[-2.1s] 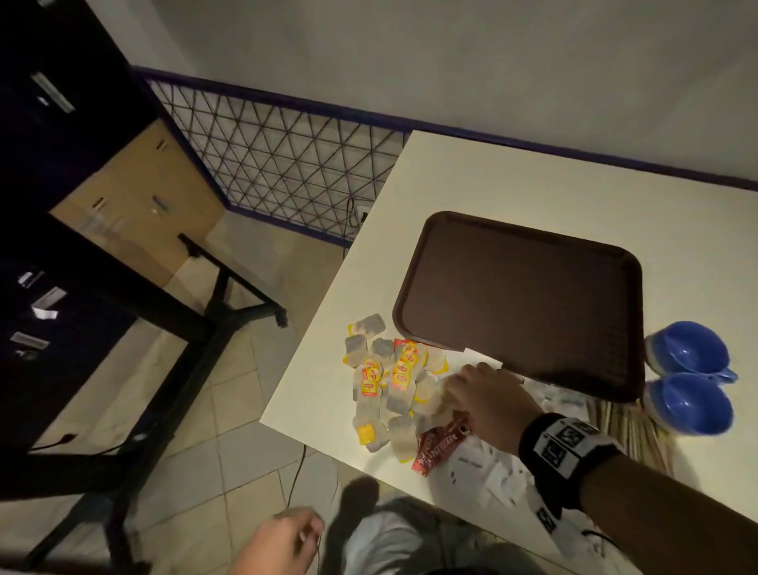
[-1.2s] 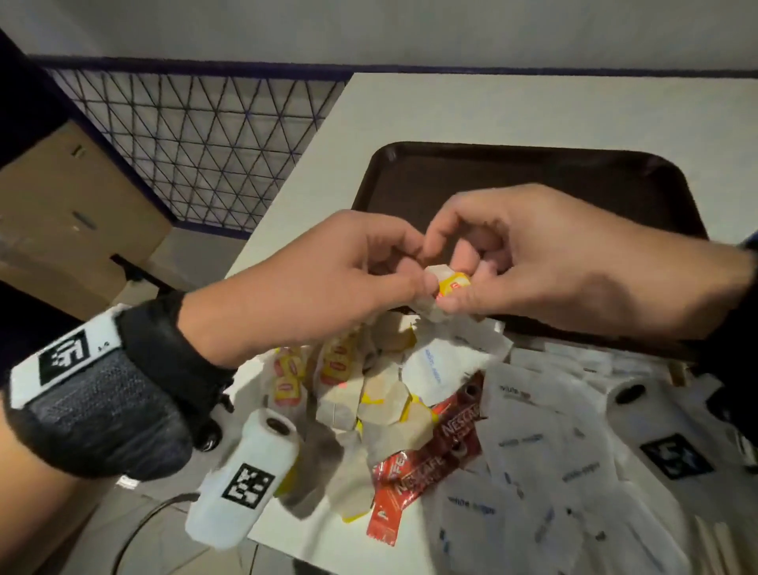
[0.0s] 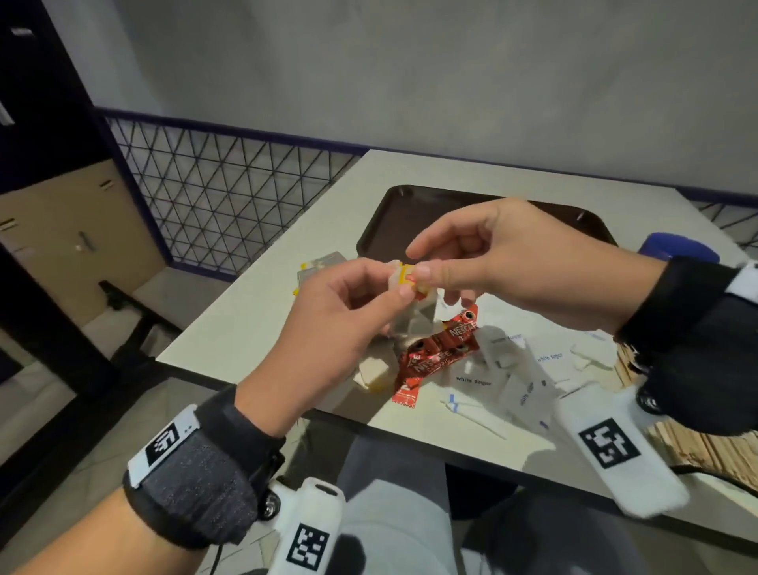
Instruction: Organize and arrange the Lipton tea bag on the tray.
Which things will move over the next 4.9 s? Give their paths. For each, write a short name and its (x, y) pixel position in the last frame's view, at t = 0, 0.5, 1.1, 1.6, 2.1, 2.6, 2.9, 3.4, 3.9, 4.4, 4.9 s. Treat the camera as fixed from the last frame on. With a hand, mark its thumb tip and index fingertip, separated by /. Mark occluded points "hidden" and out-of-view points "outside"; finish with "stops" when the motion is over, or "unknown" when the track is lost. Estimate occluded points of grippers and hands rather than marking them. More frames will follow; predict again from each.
Lipton tea bag with yellow tag: (411, 299) (345, 306) (352, 315) hidden hidden hidden hidden (346, 283) (345, 251) (375, 224) (391, 218)
Lipton tea bag with loose string: hidden (408, 333) (436, 299) (379, 324) (368, 314) (366, 312) (363, 323) (340, 301) (317, 268) (343, 264) (362, 270)
left hand: (408, 290)/(413, 290) (339, 300)/(342, 300) (345, 309)/(335, 304) (342, 303)/(369, 308) (353, 312)/(367, 323) (366, 318)/(372, 322) (351, 308)/(366, 323) (324, 282)/(344, 281) (282, 255)/(317, 243) (301, 253)/(358, 228) (326, 261)/(385, 231)
right hand: (417, 275)/(413, 261) (432, 333)/(419, 326) (437, 279)/(425, 273) (387, 300)/(372, 295) (383, 325)/(364, 287) (375, 317)/(368, 287) (379, 326)/(366, 297) (371, 349)/(363, 297) (401, 334)/(389, 325) (409, 299)/(393, 283) (391, 296)/(378, 310)

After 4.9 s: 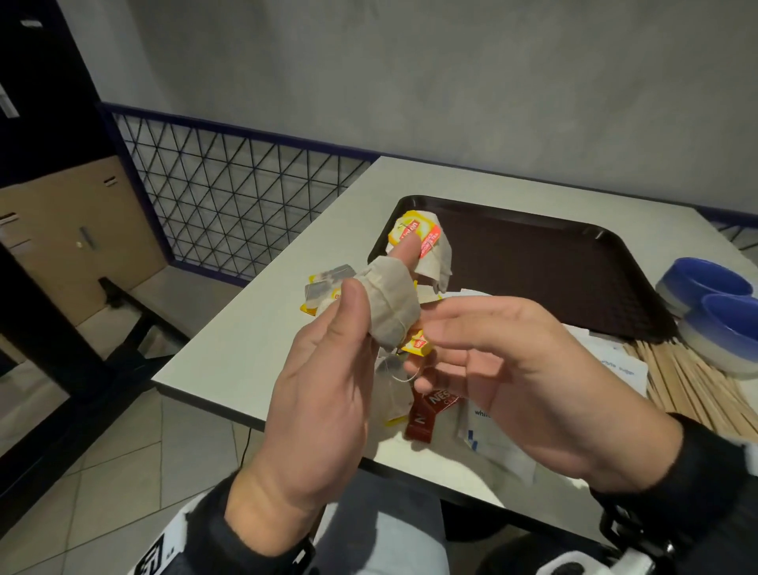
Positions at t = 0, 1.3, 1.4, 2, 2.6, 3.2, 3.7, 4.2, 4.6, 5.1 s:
Lipton tea bag with yellow tag: (426, 247) (535, 347) (532, 384) (505, 413) (491, 417) (479, 406) (449, 342) (475, 341) stops
Lipton tea bag with loose string: (388, 301) (502, 326) (515, 348) (505, 369) (490, 381) (477, 365) (540, 368) (498, 365) (502, 352) (505, 357)
left hand: (352, 294)/(416, 258) (481, 335)/(508, 356) (489, 359)/(510, 376) (489, 370)/(489, 393) (477, 381)/(447, 420) (488, 377)/(479, 381) (448, 342)/(448, 332) (480, 354)/(470, 345) (508, 372)/(499, 363) (497, 362)/(498, 373)
right hand: (421, 334)/(402, 345) (525, 286)/(513, 246) (530, 289)/(509, 255) (526, 319)/(511, 311) (497, 343)/(488, 325) (503, 363)/(491, 325) (545, 369)/(519, 329) (524, 347)/(530, 322) (517, 340)/(531, 326) (514, 339)/(534, 329)

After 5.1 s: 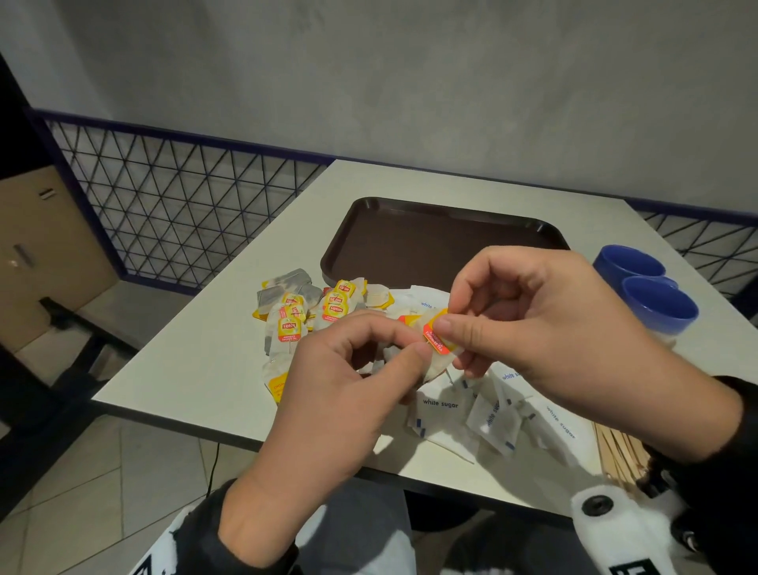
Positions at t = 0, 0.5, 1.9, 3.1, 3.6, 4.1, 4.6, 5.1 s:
Lipton tea bag with yellow tag: (405, 330) (412, 333) (409, 350) (425, 346) (420, 344) (417, 357) (418, 374) (389, 347)
Lipton tea bag with loose string: (434, 346) (436, 357) (437, 375) (461, 396) (455, 403) (453, 406) (459, 405) (427, 385)
left hand: (428, 352)/(427, 362) (435, 356)/(439, 371) (401, 338)/(385, 304) (399, 395)/(416, 330) (402, 360)/(414, 322) (400, 373)/(416, 331) (420, 369)/(416, 339) (396, 339)/(380, 323)
right hand: (440, 329)/(457, 319) (432, 341)/(441, 326) (423, 343)/(424, 349) (459, 344)/(445, 366) (453, 352)/(448, 374) (458, 360)/(444, 378) (445, 357)/(441, 370) (443, 383)/(414, 351)

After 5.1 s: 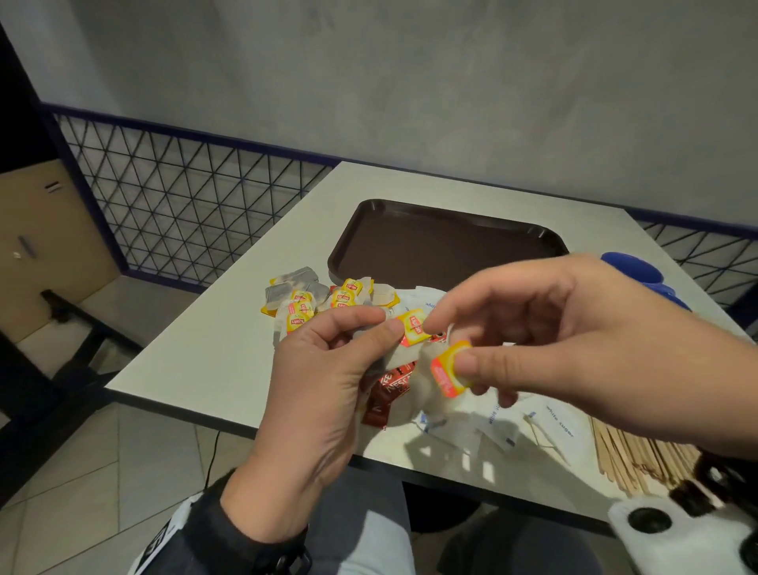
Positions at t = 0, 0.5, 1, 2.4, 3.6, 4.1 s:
Lipton tea bag with yellow tag: (400, 341) (382, 334) (388, 324) hidden hidden hidden
Lipton tea bag with loose string: (441, 375) (403, 345) (397, 322) hidden hidden hidden
left hand: (407, 334)/(391, 318) (374, 307)/(394, 308) (393, 334)/(389, 298) unknown
right hand: (456, 373)/(429, 342) (425, 329)/(419, 319) (422, 315)/(422, 293) unknown

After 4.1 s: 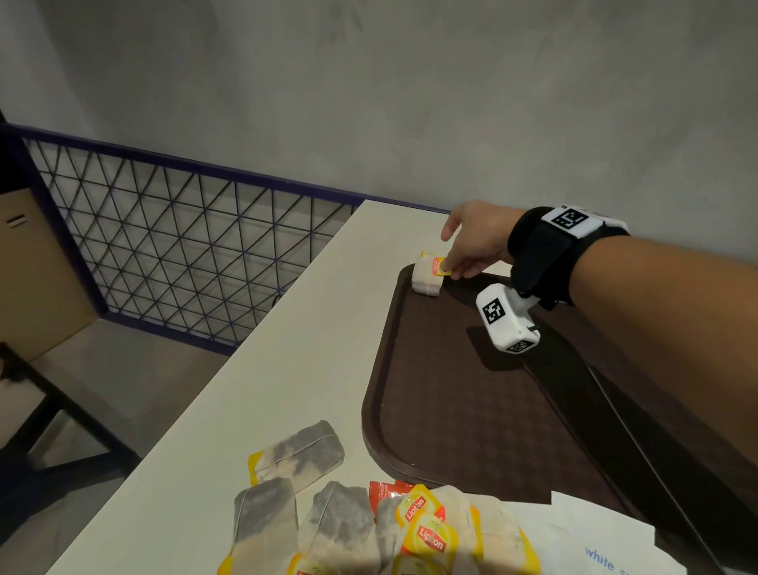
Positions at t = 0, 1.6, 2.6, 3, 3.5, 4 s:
Lipton tea bag with yellow tag: (420, 564) (420, 564) (420, 564) outside outside outside

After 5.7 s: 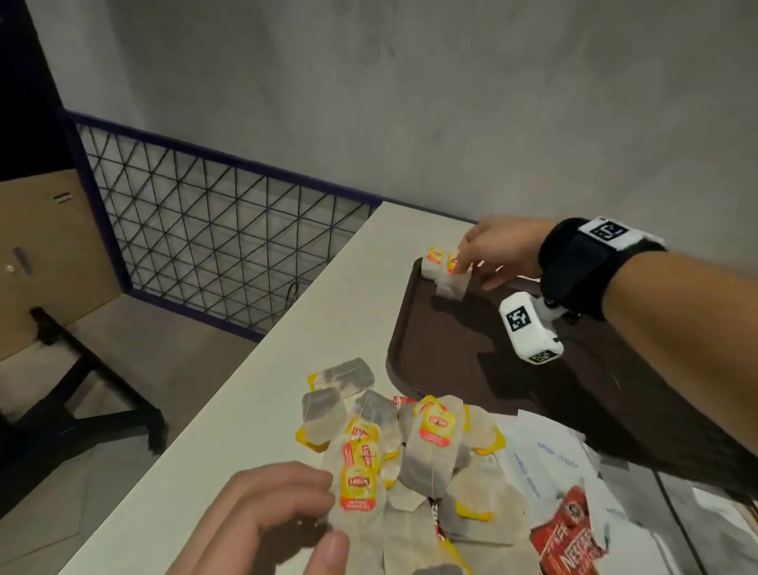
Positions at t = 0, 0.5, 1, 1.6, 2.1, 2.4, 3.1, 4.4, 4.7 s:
Lipton tea bag with yellow tag: (454, 277) hidden hidden hidden hidden hidden (431, 280) stops
Lipton tea bag with yellow tag: (432, 448) (432, 448) (432, 448) (432, 448) (432, 448) (432, 448) (432, 448) outside outside

